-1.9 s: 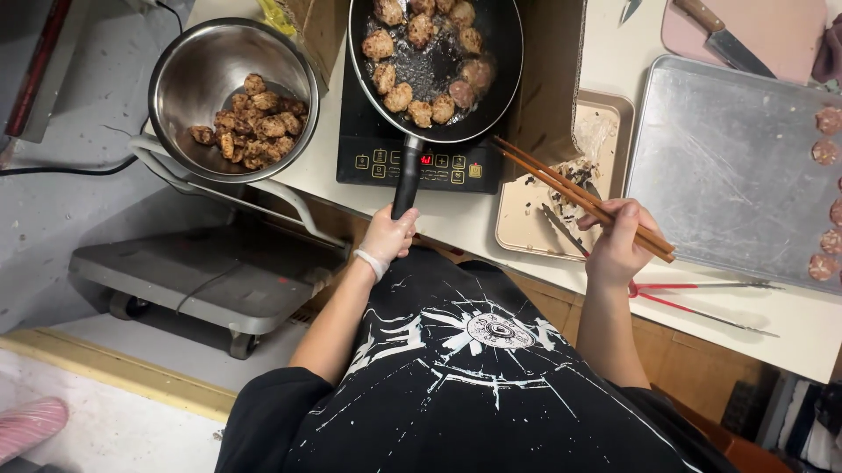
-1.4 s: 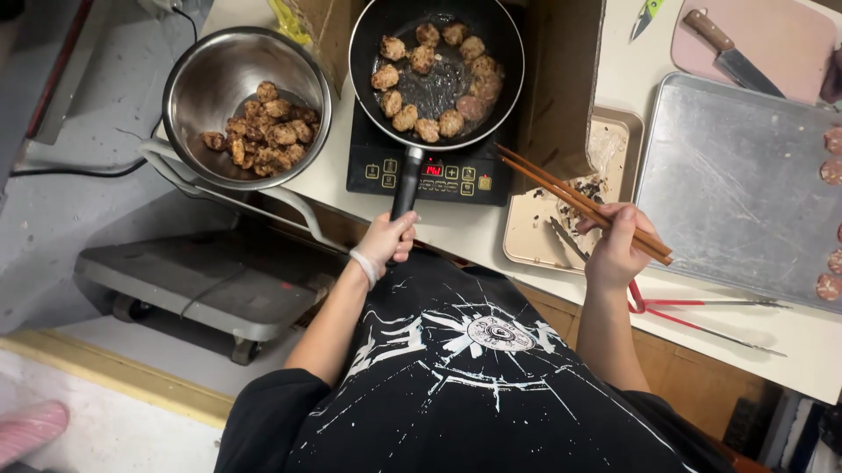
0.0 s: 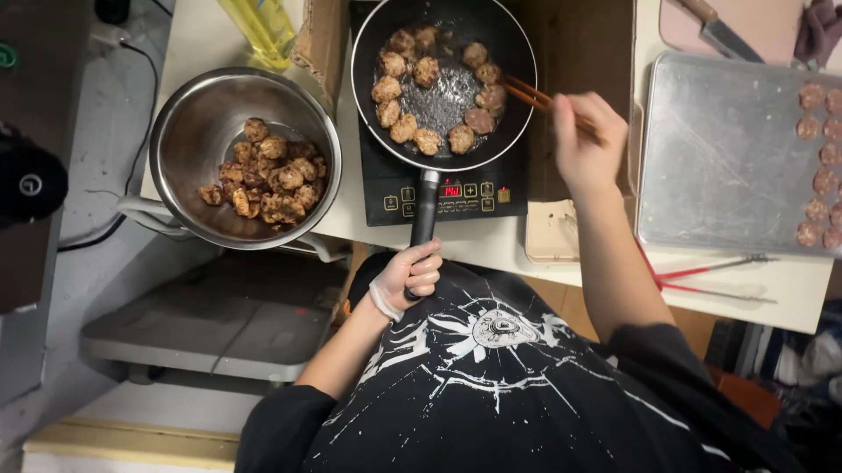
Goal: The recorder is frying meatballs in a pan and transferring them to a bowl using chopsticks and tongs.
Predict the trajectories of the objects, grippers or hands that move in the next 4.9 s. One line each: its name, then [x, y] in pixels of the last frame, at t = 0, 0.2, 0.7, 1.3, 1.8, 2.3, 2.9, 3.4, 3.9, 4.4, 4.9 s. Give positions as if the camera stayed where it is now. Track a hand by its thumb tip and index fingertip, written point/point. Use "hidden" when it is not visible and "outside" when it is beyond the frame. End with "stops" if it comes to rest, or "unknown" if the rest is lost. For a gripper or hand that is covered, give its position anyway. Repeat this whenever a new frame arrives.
black frying pan: [443, 81] [430, 70] [416, 55] [415, 55] [411, 64] [423, 71] [454, 89] [459, 96] [458, 97] [450, 89] [427, 82]
long wooden chopsticks: [553, 108] [537, 90] [527, 85] [486, 98] [447, 149] [484, 156] [554, 200] [566, 225] [552, 222] [531, 214] [456, 120]
left hand: [431, 245]/[431, 252] [423, 243]/[429, 245] [422, 242]/[428, 245] [418, 241]/[423, 248] [415, 240]/[421, 247] [415, 242]/[421, 251] [426, 225]/[434, 238] [434, 240]/[436, 245] [440, 245]/[433, 243] [423, 241]/[428, 251] [342, 255]/[352, 263]
right hand: [564, 97]/[560, 109] [538, 75]/[538, 84] [527, 68]/[525, 80] [499, 85]/[495, 94] [462, 145]/[460, 149] [503, 144]/[498, 157] [598, 204]/[567, 208] [613, 235]/[583, 238] [594, 225]/[568, 228] [561, 210]/[547, 216] [448, 140]/[453, 128]

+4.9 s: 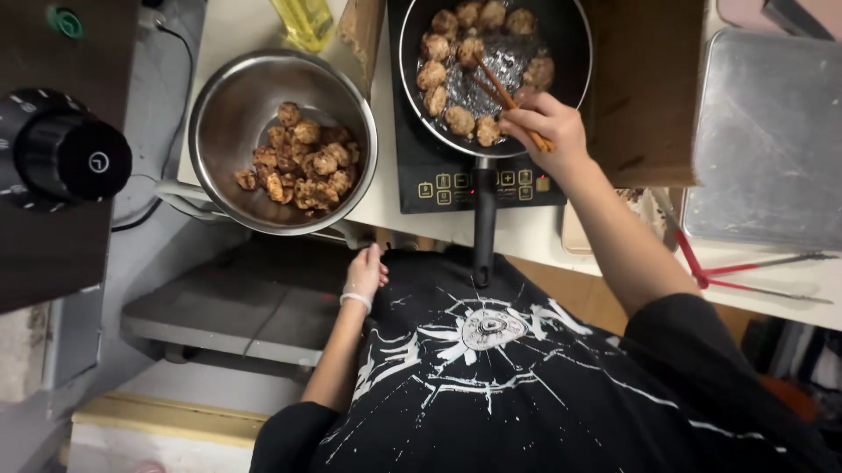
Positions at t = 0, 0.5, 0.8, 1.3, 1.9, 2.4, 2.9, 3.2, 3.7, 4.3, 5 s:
long wooden chopsticks: [510, 105] [514, 81] [504, 72] [587, 53] [458, 160] [541, 68] [598, 20] [579, 85] [578, 87] [521, 55] [543, 66]
browned meatball: [470, 51] [469, 42] [463, 42] [481, 40] [346, 158] [346, 158] [346, 158] [346, 158] hidden hidden hidden
browned meatball: [493, 14] [493, 14] [493, 14] [493, 14] [493, 14] [493, 14] [505, 14] [467, 70] hidden hidden hidden
browned meatball: hidden hidden hidden [467, 15] [467, 15] [467, 15] [467, 15] [467, 15] [467, 15] [495, 16] [513, 17]
left hand: [376, 246]/[385, 254] [338, 261]/[349, 271] [339, 264]/[350, 275] [338, 261]/[350, 272] [335, 260]/[347, 269] [334, 265]/[346, 274] [334, 267]/[346, 277] [338, 268]/[350, 277] [337, 273]/[350, 282] [335, 269]/[347, 278] [342, 268]/[353, 279]
right hand: [502, 125]/[507, 113] [507, 100]/[514, 91] [496, 92]/[506, 84] [647, 25]/[625, 41] [480, 147]/[465, 159] [524, 83]/[535, 72] [643, 0]/[628, 7] [633, 56]/[608, 78] [599, 74]/[575, 89] [510, 73]/[520, 66] [527, 90]/[537, 77]

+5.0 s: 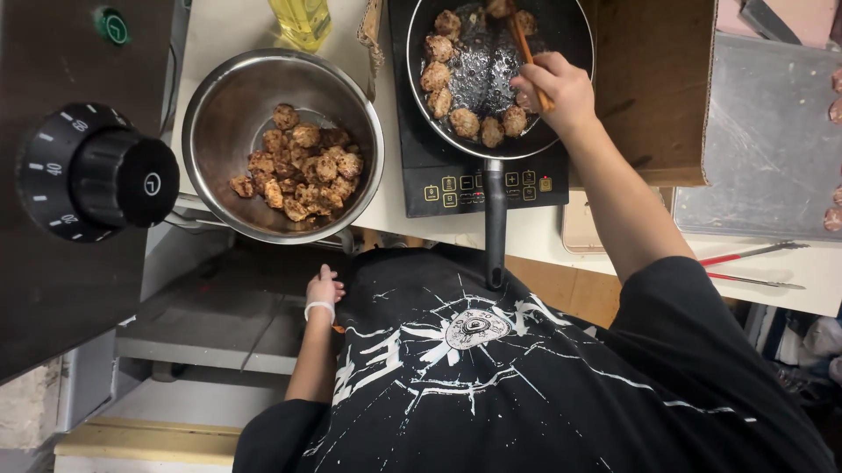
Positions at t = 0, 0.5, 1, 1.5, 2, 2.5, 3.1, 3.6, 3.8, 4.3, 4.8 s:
long wooden chopsticks: [528, 58] [558, 26] [519, 36] [575, 42] [557, 113] [545, 54] [575, 75] [476, 165] [562, 126] [513, 152] [538, 116]
browned meatball: [497, 7] [473, 7] [471, 2] outside hidden hidden hidden hidden hidden hidden hidden
browned meatball: [525, 22] [525, 22] [525, 22] [525, 22] [525, 22] [513, 7] [477, 34] [322, 175] [322, 175] hidden hidden
right hand: [511, 82]/[522, 69] [586, 2]/[570, 21] [513, 49]/[517, 48] [642, 29]/[609, 44] [574, 106]/[549, 114] [540, 72]/[547, 66] [645, 61]/[613, 78] [500, 153]/[483, 163] [579, 121]/[563, 128] [522, 154]/[517, 158] [575, 100]/[556, 115]

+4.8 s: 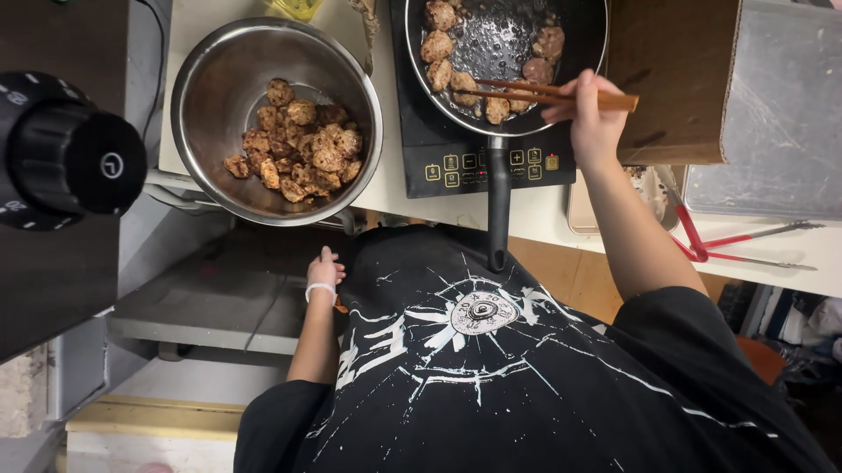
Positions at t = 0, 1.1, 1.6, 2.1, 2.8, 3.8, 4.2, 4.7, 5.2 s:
long wooden chopsticks: [550, 95] [562, 107] [561, 55] [557, 27] [487, 123] [547, 93] [525, 93] [560, 76] [525, 109]
browned meatball: [463, 88] [478, 67] [470, 34] outside hidden hidden hidden hidden hidden
browned meatball: [438, 75] [438, 75] [438, 75] [438, 75] [441, 72] [469, 57] [479, 37] [464, 65] [461, 67]
right hand: [589, 76]/[568, 94] [581, 100]/[571, 108] [582, 55]/[569, 58] [578, 29]/[569, 37] [484, 154]/[490, 137] [580, 85]/[563, 94] [520, 109]/[525, 101] [610, 47]/[587, 64] [541, 108]/[533, 110]

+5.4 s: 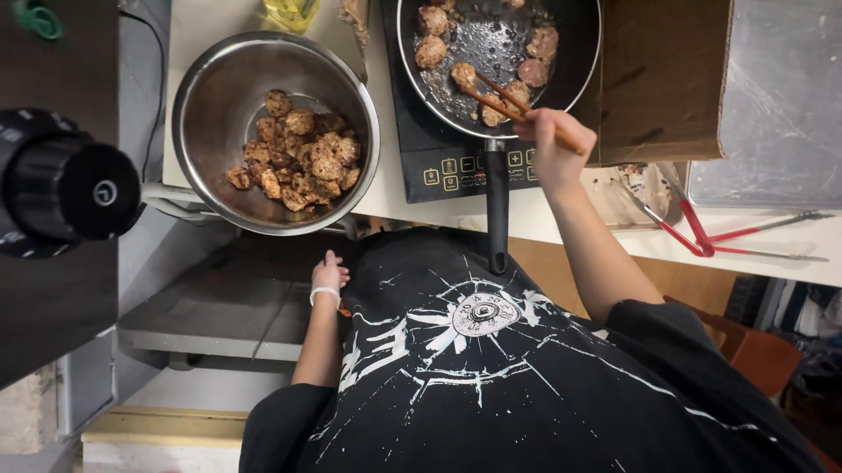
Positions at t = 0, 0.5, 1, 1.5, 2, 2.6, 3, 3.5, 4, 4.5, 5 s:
black frying pan: [499, 45] [499, 45] [499, 45] [499, 45] [499, 45] [499, 45] [499, 45] [499, 45] [499, 45] [546, 62] [547, 52]
long wooden chopsticks: [524, 114] [554, 152] [485, 157] [581, 143] [548, 155] [574, 114] [562, 128] [554, 129] [633, 174] [727, 209] outside
browned meatball: [463, 75] [448, 92] hidden hidden hidden hidden hidden hidden hidden hidden hidden
browned meatball: [492, 110] [492, 110] [492, 110] [491, 118] [473, 115] [479, 99] [481, 96] [464, 84] stops
left hand: [329, 250]/[341, 260] [332, 251]/[344, 260] [325, 250]/[339, 258] [328, 259]/[341, 269] [331, 258]/[344, 267] [333, 256]/[345, 265] [332, 253]/[344, 262] [331, 252]/[343, 261] [356, 251]/[364, 260] [483, 226]/[506, 239] [459, 249]/[468, 255]
right hand: [539, 112]/[527, 117] [592, 146]/[563, 150] [535, 148]/[507, 156] [610, 119]/[589, 141] [561, 150]/[551, 155] [622, 95]/[590, 113] [596, 118]/[573, 129] [575, 123]/[557, 133] [694, 187]/[647, 187] [798, 244]/[750, 226] outside

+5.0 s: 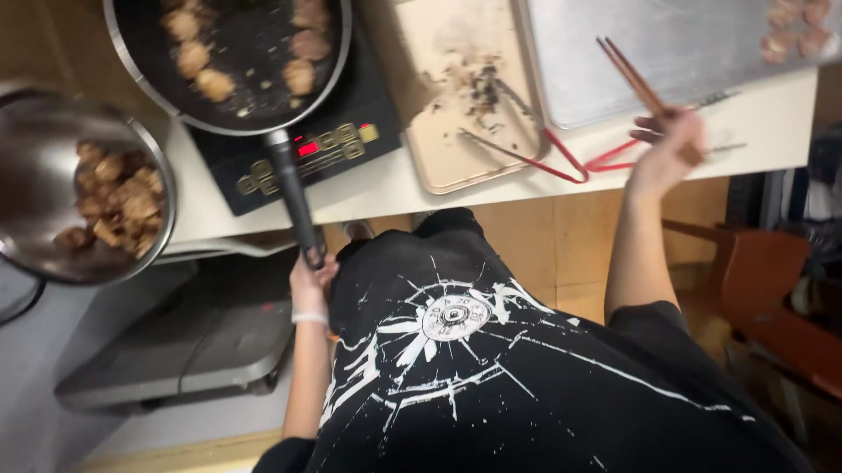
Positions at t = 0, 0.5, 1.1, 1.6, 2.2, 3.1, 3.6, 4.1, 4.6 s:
black frying pan: [229, 37] [207, 47] stops
long wooden chopsticks: [647, 97] [586, 85] [549, 116] [549, 116] [549, 116] [549, 116] [549, 116] [549, 116] [534, 64]
red-handled metal tongs: [529, 138] [529, 138] [535, 147] [193, 66] [227, 3] [390, 17] [446, 166] [418, 181] [390, 163]
left hand: [302, 249]/[320, 252] [314, 273]/[331, 279] [305, 287]/[320, 290] [272, 273]/[290, 276] [257, 280]/[276, 282] [248, 268]/[268, 271] [278, 263]/[289, 268] [429, 188]/[440, 193] [405, 176]/[411, 189]
right hand: [682, 114]/[661, 110] [591, 127]/[581, 109] [560, 180]/[569, 146] [301, 91]/[311, 29] [295, 15]/outside [463, 78]/[476, 52] [486, 181]/[470, 197] [436, 214]/[434, 199] [502, 93]/[516, 99]

